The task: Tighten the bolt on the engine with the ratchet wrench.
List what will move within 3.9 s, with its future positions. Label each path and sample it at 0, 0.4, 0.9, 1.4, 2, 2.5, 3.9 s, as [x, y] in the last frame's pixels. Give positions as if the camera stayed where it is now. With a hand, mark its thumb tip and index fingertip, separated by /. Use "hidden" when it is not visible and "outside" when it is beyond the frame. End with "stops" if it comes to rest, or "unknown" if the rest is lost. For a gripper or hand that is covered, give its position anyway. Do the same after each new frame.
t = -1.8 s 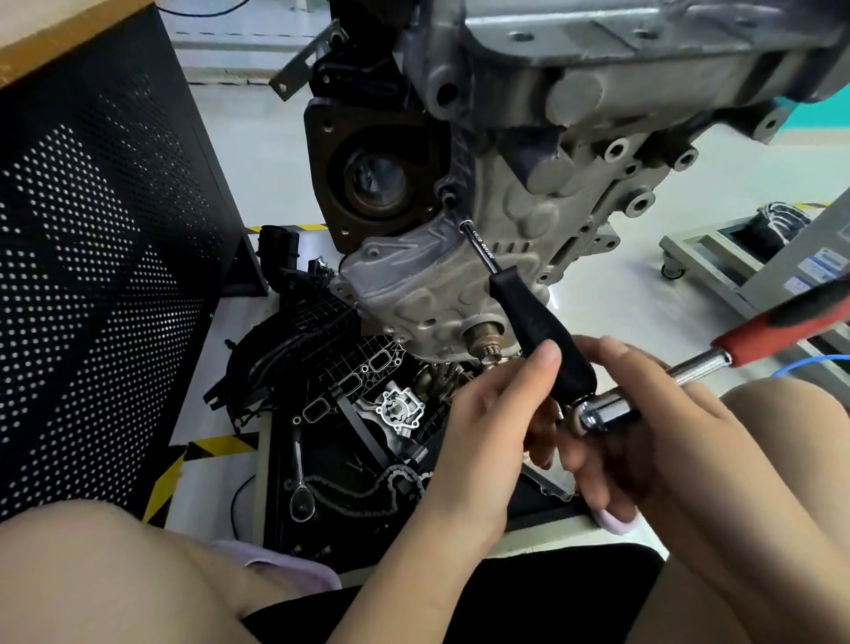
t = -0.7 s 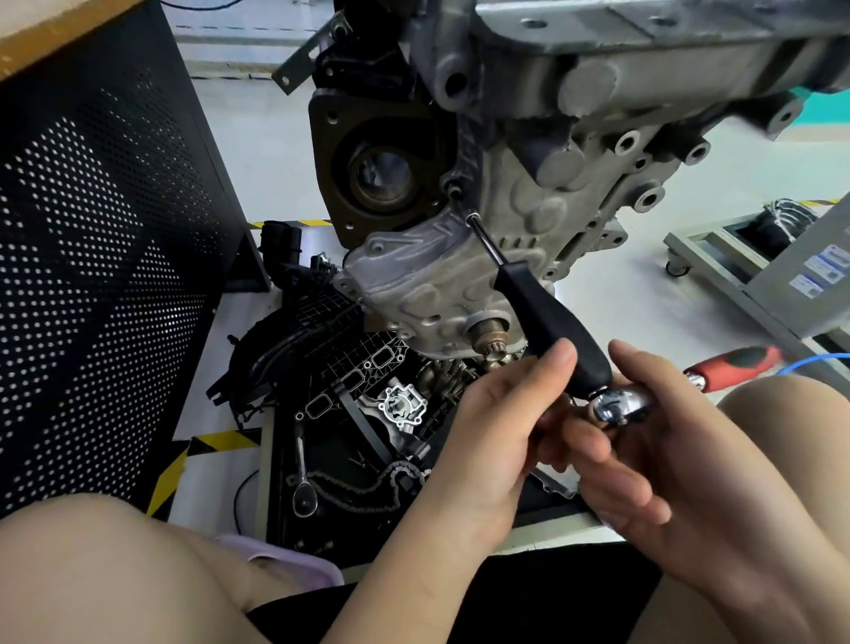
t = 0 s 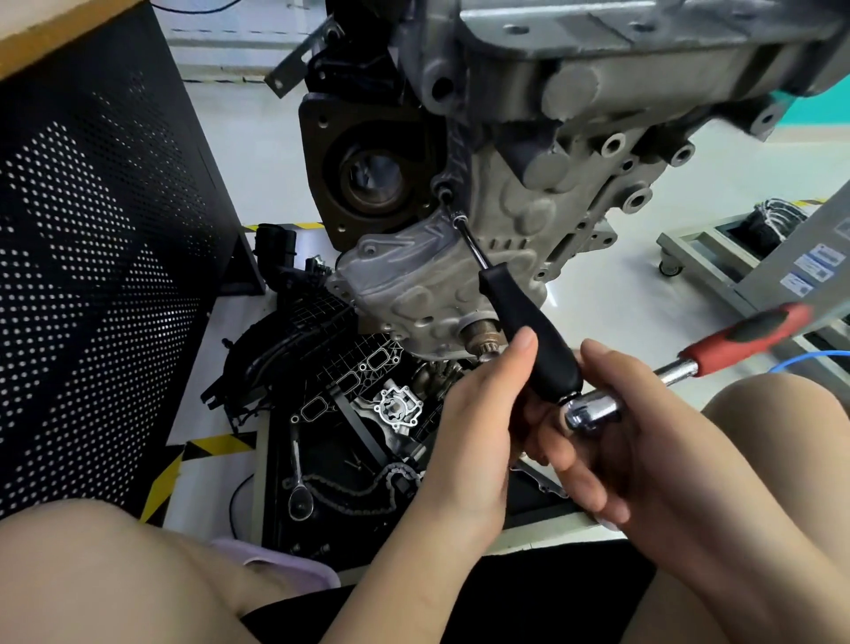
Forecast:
red-handled ratchet wrench with black socket driver: [592, 410] [583, 416] [605, 407] [565, 426] [573, 423] [593, 415] [603, 353]
left hand: [538, 334]/[576, 402] [561, 343]/[558, 389] [571, 328]/[563, 396] [580, 354]/[550, 366] [569, 353]/[557, 373] [564, 346]/[559, 398] [554, 315]/[571, 319]
right hand: [586, 355]/[538, 425] [561, 348]/[556, 425] [596, 359]/[544, 417] [539, 363]/[550, 416] [553, 347]/[554, 411] [584, 365]/[529, 415] [554, 334]/[521, 288]

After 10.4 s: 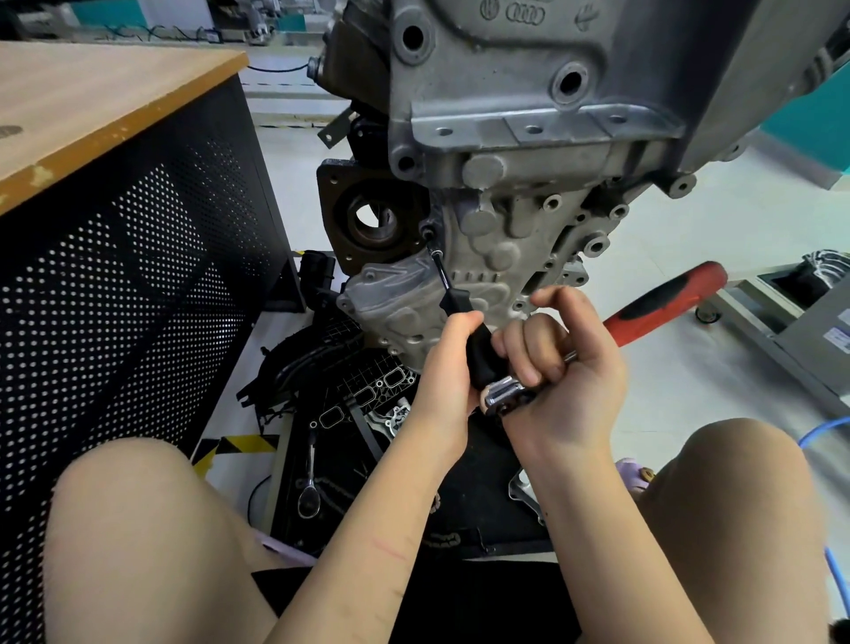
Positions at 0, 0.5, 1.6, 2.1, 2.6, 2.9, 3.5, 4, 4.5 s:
red-handled ratchet wrench with black socket driver: [505, 393] [503, 391] [529, 316] [507, 391] [511, 323] [491, 386] [542, 326] [516, 394] [510, 395]
left hand: [481, 313]/[497, 363] [480, 303]/[525, 325] [497, 323]/[511, 339] [482, 300]/[504, 317] [471, 316]/[496, 330] [452, 299]/[496, 320] [467, 319]/[482, 341] [493, 307]/[504, 330] [491, 304]/[495, 343]

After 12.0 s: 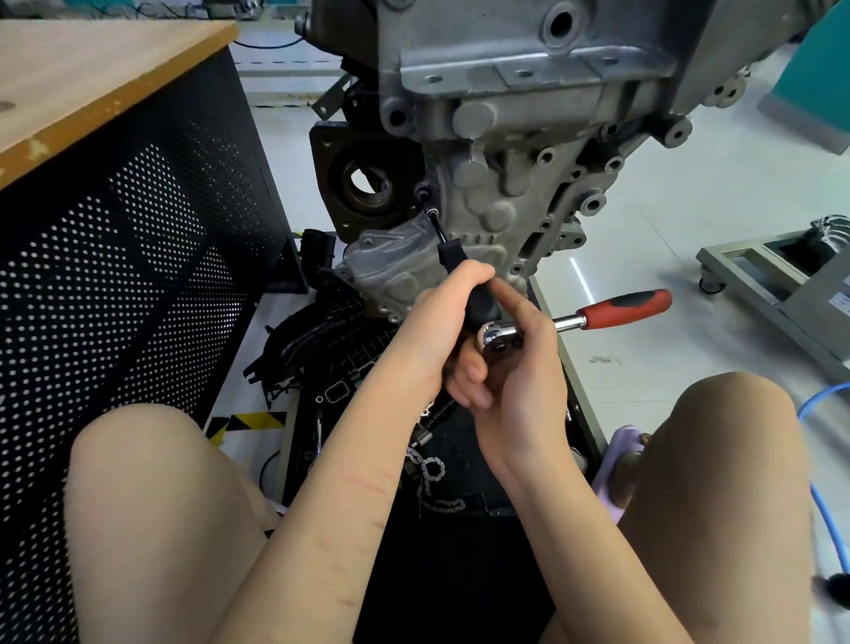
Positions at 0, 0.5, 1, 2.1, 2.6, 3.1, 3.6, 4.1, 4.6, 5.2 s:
red-handled ratchet wrench with black socket driver: [502, 337] [508, 302] [490, 340] [506, 332] [503, 294] [537, 308] [526, 305] [555, 312] [534, 345] [524, 342]
left hand: [496, 264]/[495, 316] [465, 264]/[493, 304] [478, 262]/[491, 318] [475, 263]/[490, 312] [477, 269]/[507, 301] [497, 249]/[522, 287] [499, 250]/[523, 300] [527, 257]/[525, 285] [508, 277]/[522, 305] [499, 276]/[529, 313]
right hand: [511, 301]/[468, 280] [467, 298]/[435, 290] [478, 298]/[450, 302] [496, 289]/[473, 315] [454, 283]/[464, 278] [537, 260]/[517, 308] [514, 248]/[496, 294] [537, 282]/[547, 324] [526, 310]/[494, 322] [512, 308]/[473, 296]

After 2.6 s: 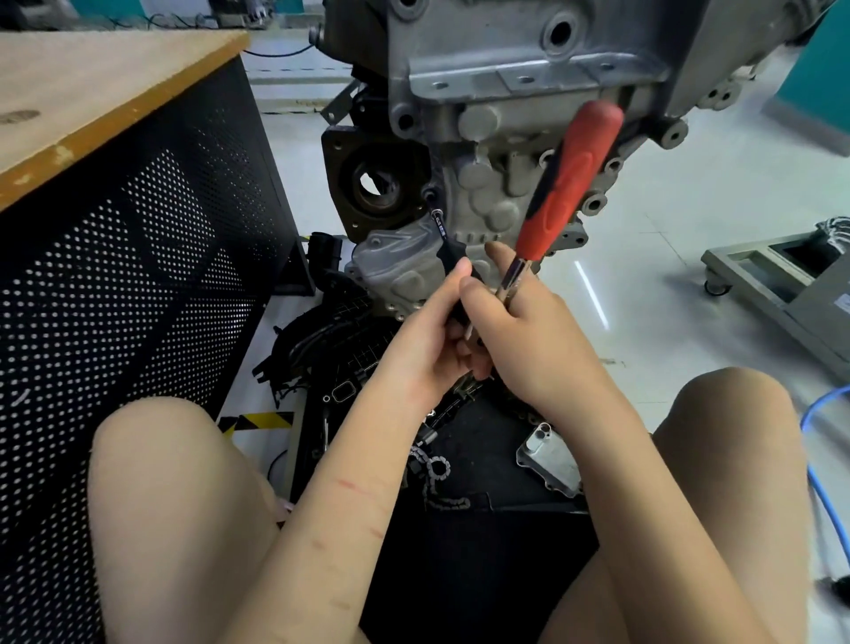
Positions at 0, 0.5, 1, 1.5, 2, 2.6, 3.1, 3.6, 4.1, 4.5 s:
red-handled ratchet wrench with black socket driver: [506, 288] [539, 301] [528, 299] [557, 306] [536, 337] [526, 334] [481, 345] [517, 301] [518, 349] [498, 357]
left hand: [482, 264]/[510, 295] [500, 245]/[525, 283] [502, 246]/[526, 294] [529, 253]/[528, 281] [511, 273]/[525, 300] [503, 272]/[531, 306] [462, 279]/[505, 326] [488, 254]/[517, 286] [410, 217]/[441, 245] [429, 204]/[438, 211]
right hand: [460, 277]/[469, 273] [539, 255]/[520, 299] [517, 245]/[499, 288] [539, 277]/[548, 316] [528, 303]/[498, 315] [515, 301]/[478, 290] [469, 313]/[447, 275] [505, 269]/[499, 293] [503, 310]/[480, 310] [481, 324]/[452, 305]

